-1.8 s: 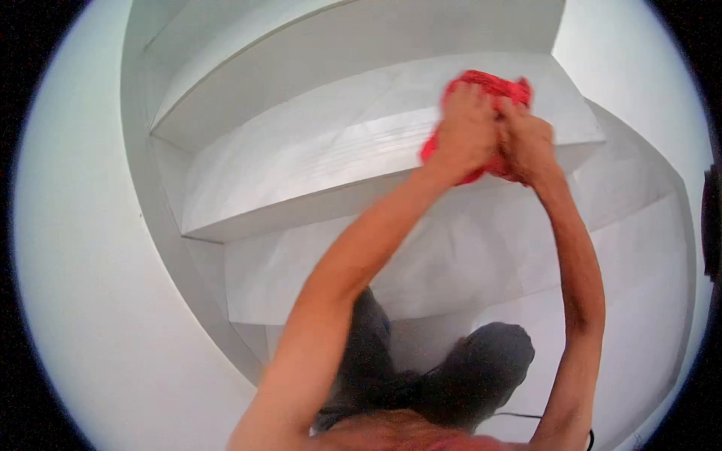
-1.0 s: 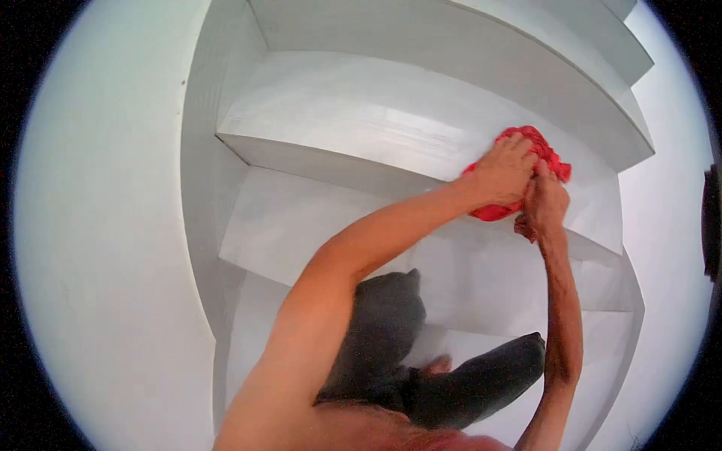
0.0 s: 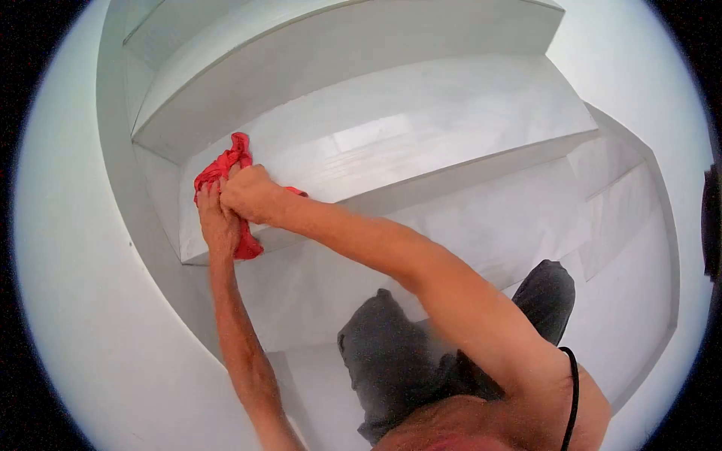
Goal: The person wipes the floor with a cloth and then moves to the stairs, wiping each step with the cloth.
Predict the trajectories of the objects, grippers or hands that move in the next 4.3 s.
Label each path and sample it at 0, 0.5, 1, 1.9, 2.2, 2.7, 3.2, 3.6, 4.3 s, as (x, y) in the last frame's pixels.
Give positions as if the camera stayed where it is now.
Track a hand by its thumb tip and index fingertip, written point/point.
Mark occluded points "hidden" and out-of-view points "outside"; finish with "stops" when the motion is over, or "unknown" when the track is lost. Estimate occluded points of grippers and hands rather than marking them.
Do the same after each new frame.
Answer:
red cloth: (232, 192) (404, 90) (497, 86) (486, 84) (497, 83) (502, 92) (501, 98) (502, 94) (512, 83)
left hand: (228, 191)/(218, 176) (409, 81)/(401, 70) (503, 76)/(497, 65) (486, 82)/(491, 70) (494, 85)/(497, 73) (497, 98)/(497, 86) (497, 108)/(495, 95) (496, 105)/(498, 90) (517, 97)/(516, 78)
right hand: (246, 201)/(243, 190) (423, 86)/(425, 82) (511, 83)/(514, 80) (495, 89)/(503, 79) (500, 97)/(508, 83) (508, 107)/(509, 93) (508, 112)/(510, 101) (505, 108)/(510, 96) (518, 83)/(537, 85)

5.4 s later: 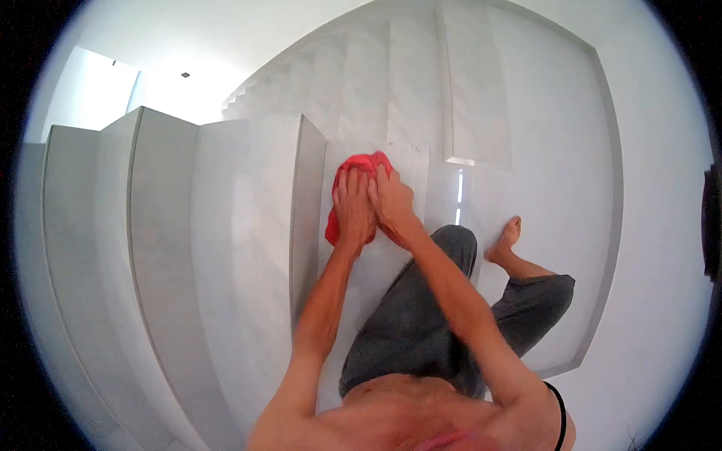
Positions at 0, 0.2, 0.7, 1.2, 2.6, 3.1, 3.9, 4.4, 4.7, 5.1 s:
red cloth: (363, 192) (372, 208) (378, 211) (385, 217) (402, 204) (400, 214) (404, 213) stops
left hand: (372, 193)/(363, 173) (379, 205)/(373, 185) (384, 187)/(373, 172) (393, 184)/(382, 167) (419, 148)/(412, 150) stops
right hand: (371, 182)/(380, 165) (379, 196)/(390, 180) (391, 189)/(398, 182) (403, 182)/(412, 181) (429, 151)/(436, 158) (427, 158)/(432, 165) stops

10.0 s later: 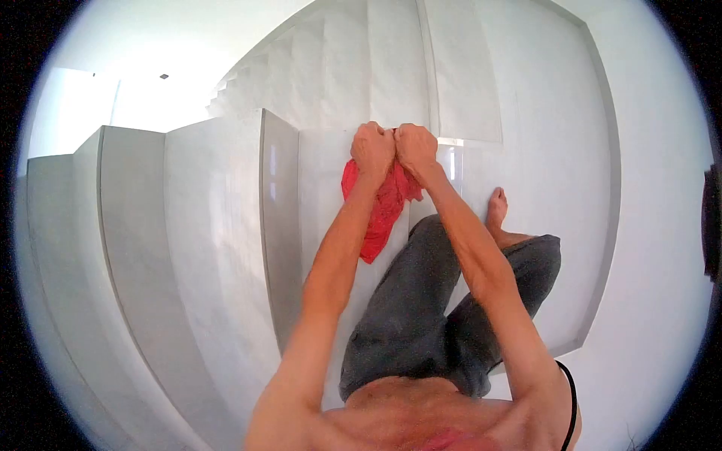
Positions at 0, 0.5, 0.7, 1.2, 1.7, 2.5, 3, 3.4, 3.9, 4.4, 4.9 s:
red cloth: (384, 201) (386, 200) (381, 211) (384, 215) (388, 207) (388, 205) (388, 199) (390, 198) (381, 221) (371, 205) (368, 206)
left hand: (390, 133)/(381, 138) (392, 130)/(381, 136) (391, 139)/(381, 145) (395, 144)/(386, 151) (396, 134)/(387, 140) (395, 136)/(386, 142) (392, 129)/(384, 135) (392, 129)/(386, 134) (378, 156)/(372, 161) (361, 136)/(356, 142) (364, 130)/(357, 136)
right hand: (398, 136)/(403, 140) (400, 132)/(405, 138) (397, 143)/(404, 150) (401, 144)/(408, 156) (403, 139)/(408, 145) (402, 139)/(408, 144) (401, 130)/(410, 139) (400, 126)/(411, 137) (387, 152)/(395, 155) (371, 132)/(381, 137) (372, 131)/(383, 136)

